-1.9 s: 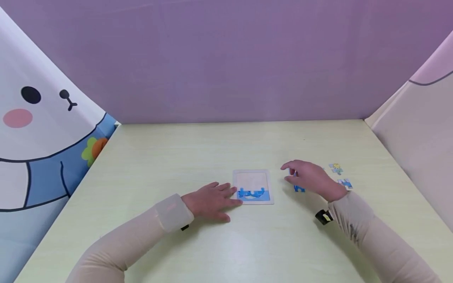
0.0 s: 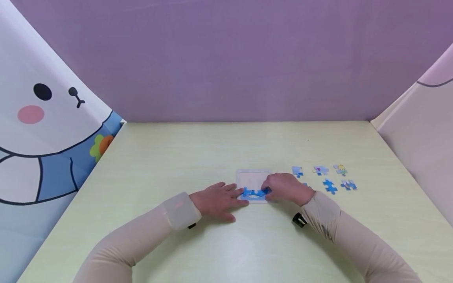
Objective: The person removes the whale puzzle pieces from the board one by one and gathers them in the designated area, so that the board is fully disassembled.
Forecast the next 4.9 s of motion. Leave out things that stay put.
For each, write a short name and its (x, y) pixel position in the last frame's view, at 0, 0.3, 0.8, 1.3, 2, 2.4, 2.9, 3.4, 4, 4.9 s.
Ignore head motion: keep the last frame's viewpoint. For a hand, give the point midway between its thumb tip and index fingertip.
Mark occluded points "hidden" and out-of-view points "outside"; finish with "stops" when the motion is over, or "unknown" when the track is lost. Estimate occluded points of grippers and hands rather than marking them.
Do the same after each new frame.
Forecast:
light blue corner puzzle piece: (266, 193) (266, 193) (266, 192) (265, 191) (266, 191) (270, 192) (280, 189) (298, 187) (322, 190) (342, 194)
right hand: (264, 196) (263, 196) (262, 196) (263, 195) (264, 195) (266, 190) (278, 185) (296, 184) (320, 187) (342, 189)

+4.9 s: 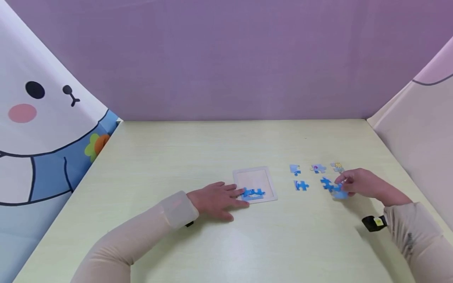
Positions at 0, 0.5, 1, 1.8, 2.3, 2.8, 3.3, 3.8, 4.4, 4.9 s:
light blue corner puzzle piece: (339, 192) (351, 196) (358, 201) (356, 202) (357, 204) stops
right hand: (339, 187) (349, 192) (356, 197) (355, 197) unknown

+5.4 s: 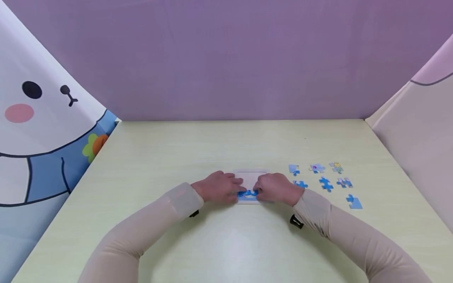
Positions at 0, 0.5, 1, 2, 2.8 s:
blue whale-belly edge puzzle piece: (252, 195) (252, 195) (252, 194) (256, 195) (277, 197)
right hand: (256, 196) (256, 197) (255, 195) (259, 192) (279, 194)

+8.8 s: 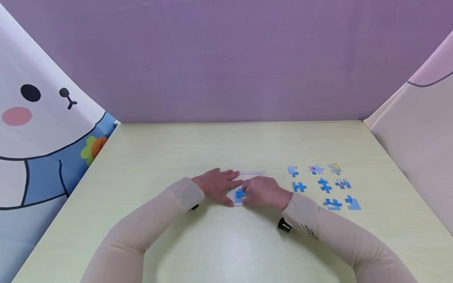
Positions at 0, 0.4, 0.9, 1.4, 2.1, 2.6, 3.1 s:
blue whale corner puzzle piece: (240, 196) (240, 196) (239, 195) (240, 197) (253, 197) (272, 198) hidden
right hand: (242, 198) (241, 196) (240, 195) (240, 192) (252, 192) (272, 192) unknown

